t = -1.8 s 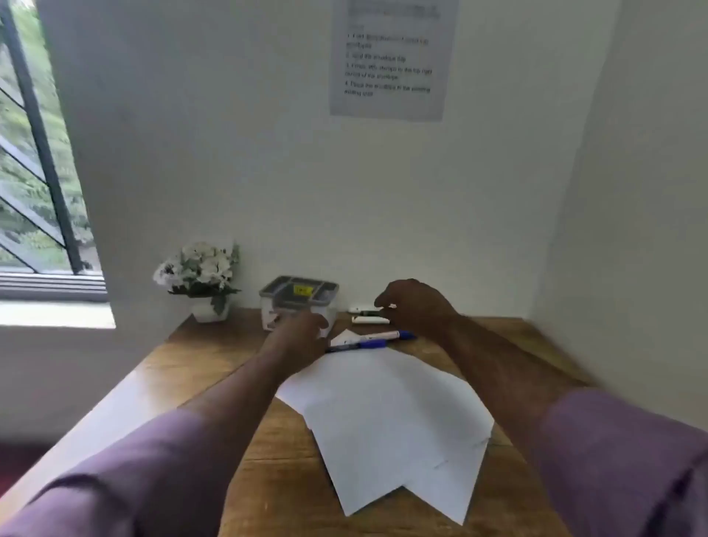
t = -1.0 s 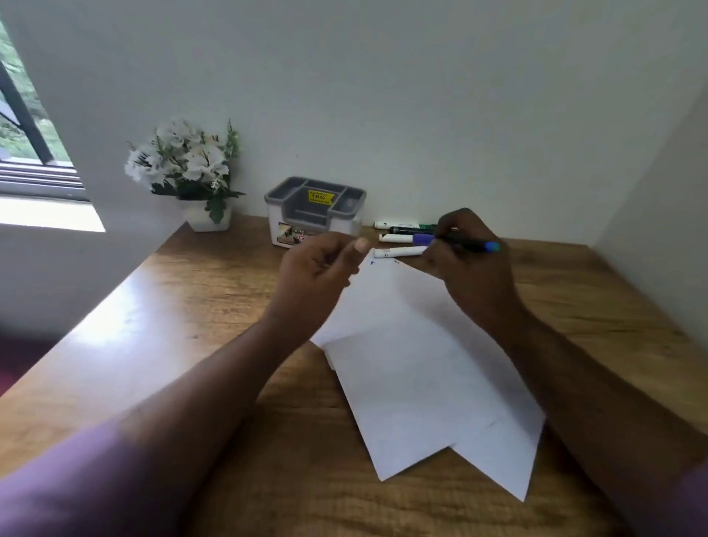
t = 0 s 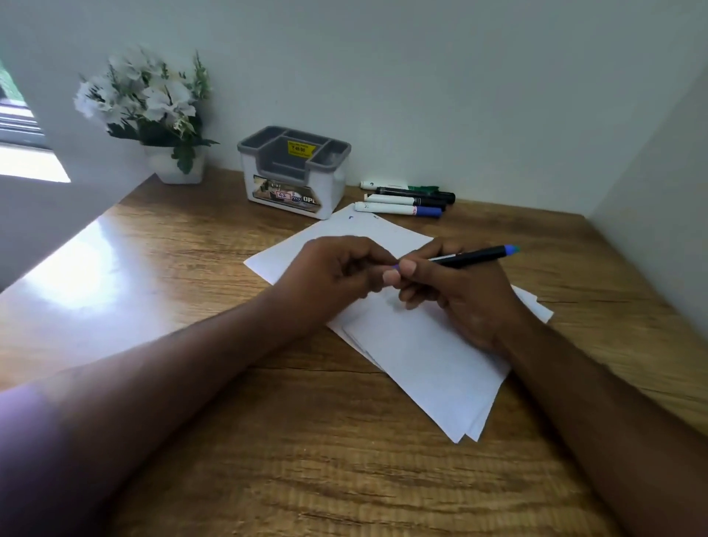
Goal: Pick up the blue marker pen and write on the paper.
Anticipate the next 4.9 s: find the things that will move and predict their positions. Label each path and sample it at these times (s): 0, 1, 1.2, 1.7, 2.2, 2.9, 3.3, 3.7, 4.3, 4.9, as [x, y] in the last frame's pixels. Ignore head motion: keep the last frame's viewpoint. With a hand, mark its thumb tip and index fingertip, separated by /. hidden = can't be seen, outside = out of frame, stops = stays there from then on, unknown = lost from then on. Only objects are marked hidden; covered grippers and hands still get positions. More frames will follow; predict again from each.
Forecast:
slim black pen with blue cap: [456, 260] [471, 254] [446, 275] [426, 284] [416, 296] [419, 292] [423, 289] [429, 280] [434, 279] [434, 275]
left hand: [396, 274]/[402, 262] [354, 244]/[369, 243] [377, 289]/[385, 270] [371, 312]/[388, 295] [367, 309]/[386, 287] [371, 313]/[392, 289] [370, 314]/[392, 290] [370, 315]/[390, 291] [368, 311]/[391, 289] [366, 311]/[386, 295]
right hand: [402, 264]/[398, 266] [439, 243]/[425, 248] [411, 273]/[387, 276] [370, 308]/[366, 311] [366, 320]/[357, 319] [366, 322]/[362, 322] [366, 316]/[364, 320] [374, 307]/[373, 314] [378, 303]/[379, 312] [379, 300]/[378, 307]

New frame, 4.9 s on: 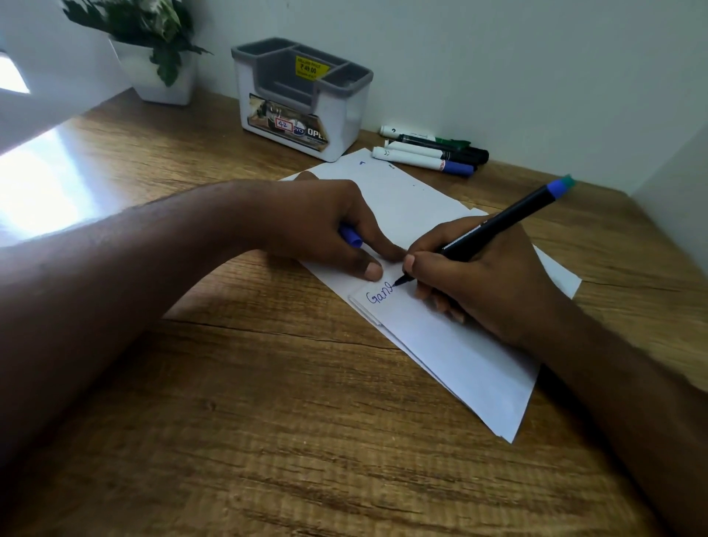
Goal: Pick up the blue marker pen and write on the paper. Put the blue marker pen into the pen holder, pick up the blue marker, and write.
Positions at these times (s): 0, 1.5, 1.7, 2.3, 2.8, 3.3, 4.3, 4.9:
slim black pen with blue cap: [487, 230] [481, 230] [486, 228] [464, 213] [461, 97] outside [246, 50] [246, 50]
white marker with blue cap: [423, 162] [423, 162] [423, 162] [423, 162] [423, 162] [423, 162] [423, 162] [435, 144]
left hand: [387, 272]/[415, 253] [395, 245]/[382, 244] [395, 232]/[420, 217] [416, 219]/[432, 76] [271, 86]/outside [267, 107]/[251, 68] [344, 135]/[328, 152] [367, 181]/[371, 177]
right hand: [406, 259]/[403, 268] [436, 214]/[420, 197] [439, 214]/[427, 202] [415, 198]/[405, 186] [444, 98]/[479, 22] outside [435, 108]/[431, 101] [407, 147]/[443, 147]

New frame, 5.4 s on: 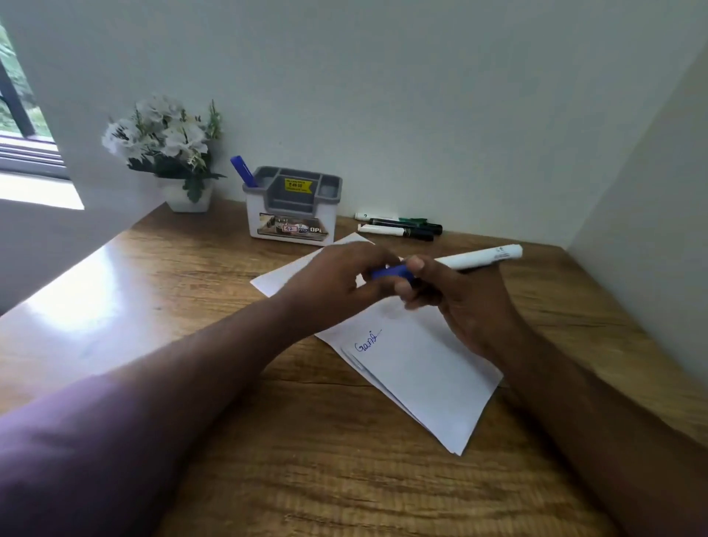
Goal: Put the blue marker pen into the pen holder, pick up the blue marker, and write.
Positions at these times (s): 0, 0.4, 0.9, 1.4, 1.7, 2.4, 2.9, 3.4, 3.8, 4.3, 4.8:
white marker with blue cap: [448, 264] [509, 253] [449, 281] [432, 285] [427, 286] [430, 285] [434, 283] [436, 280] [444, 276] [443, 278] [453, 273]
left hand: [406, 278]/[401, 264] [349, 253]/[341, 274] [382, 341]/[401, 305] [374, 350]/[393, 309] [374, 349]/[389, 310] [374, 346]/[391, 308] [377, 348]/[404, 312] [377, 348]/[409, 308] [376, 349]/[406, 304] [376, 350]/[396, 309] [379, 348]/[402, 301]
right hand: [409, 258]/[407, 265] [463, 247]/[470, 255] [406, 297]/[408, 297] [390, 300]/[394, 313] [384, 305]/[389, 317] [392, 311]/[397, 319] [396, 305]/[402, 316] [401, 301]/[403, 312] [410, 296]/[411, 306] [407, 298]/[408, 307] [417, 289]/[415, 292]

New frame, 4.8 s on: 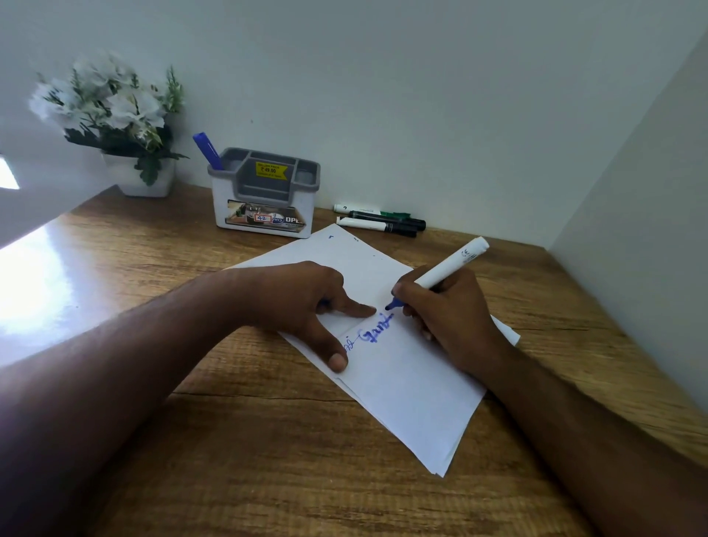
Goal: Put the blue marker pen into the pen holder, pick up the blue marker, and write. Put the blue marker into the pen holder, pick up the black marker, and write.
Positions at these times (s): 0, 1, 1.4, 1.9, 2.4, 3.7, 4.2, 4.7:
white marker with blue cap: [439, 272] [416, 274] [394, 275] [383, 255] [283, 151] [269, 159] stops
white marker with black cap: [376, 226] [376, 226] [376, 226] [376, 226] hidden [362, 223] [423, 234] [455, 262]
left hand: [357, 356]/[383, 302] [363, 332]/[357, 198] [368, 326]/[365, 198] [355, 273]/[358, 227] [275, 174]/[254, 141] [315, 262]/[326, 244] [377, 259]/[384, 240] [400, 269]/[384, 275]
right hand: [400, 289]/[397, 293] [390, 263]/[374, 256] [375, 274]/[374, 269] [356, 248]/[359, 258] [302, 152]/[289, 143] [354, 227]/[362, 220] [401, 237]/[413, 234] [434, 246]/[413, 254]

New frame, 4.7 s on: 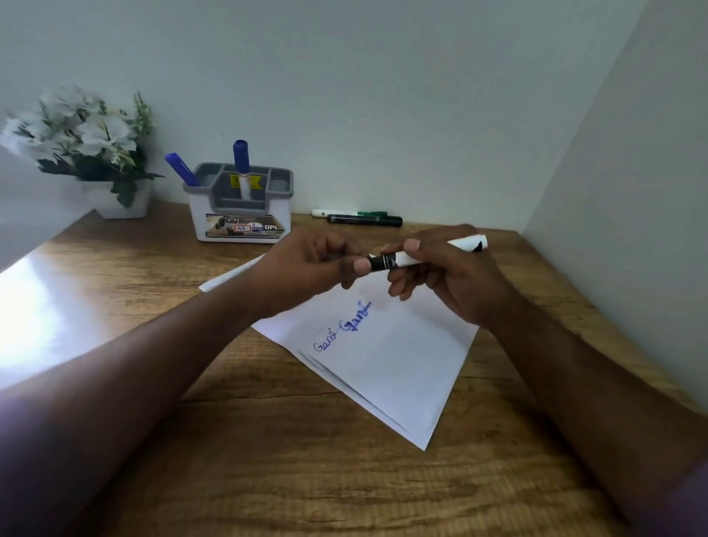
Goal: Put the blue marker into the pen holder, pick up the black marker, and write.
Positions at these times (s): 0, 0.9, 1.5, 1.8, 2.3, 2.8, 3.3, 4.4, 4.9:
white marker with black cap: [420, 255] [417, 254] [440, 256] [431, 258] [418, 270] [399, 277] [395, 283] [405, 275] [406, 274]
white paper sheets: [371, 338] [371, 338] [371, 338] [365, 365] [354, 362] stops
left hand: [373, 266]/[360, 273] [358, 249]/[351, 264] [336, 257]/[347, 274] [343, 307]/[351, 296] [354, 316]/[373, 305] [343, 311]/[361, 306] [343, 310]/[361, 306] [344, 309]/[362, 300] [344, 309]/[363, 298]
right hand: [402, 242]/[383, 251] [372, 258]/[373, 258] [409, 248]/[400, 254] [408, 236]/[384, 252] [377, 283]/[373, 284] [359, 297]/[364, 308] [355, 304]/[355, 314] [367, 291]/[368, 302] [368, 291]/[371, 301]

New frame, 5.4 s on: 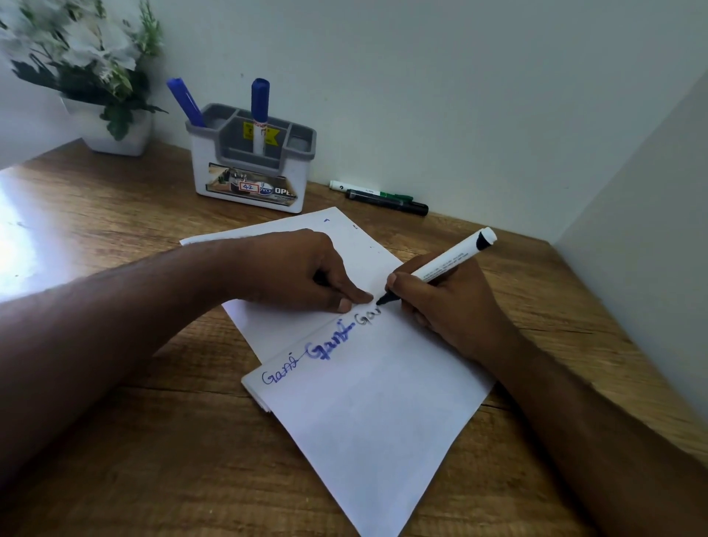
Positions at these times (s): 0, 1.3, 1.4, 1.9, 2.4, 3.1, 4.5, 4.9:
white marker with black cap: [438, 266] [449, 259] [446, 263] [448, 272] [463, 248] [408, 256] [341, 79] [303, 122]
left hand: [353, 300]/[376, 292] [352, 301]/[374, 294] [352, 301]/[374, 295] [352, 302]/[374, 295] [357, 283]/[379, 253] [365, 271]/[351, 241] [289, 165]/[285, 177] [279, 184]/[288, 188]
right hand: [393, 278]/[391, 292] [404, 272]/[398, 274] [402, 280]/[399, 283] [403, 288]/[395, 281] [430, 240]/[437, 231] [379, 263]/[387, 243] [322, 106]/[331, 81] [293, 141]/[301, 87]

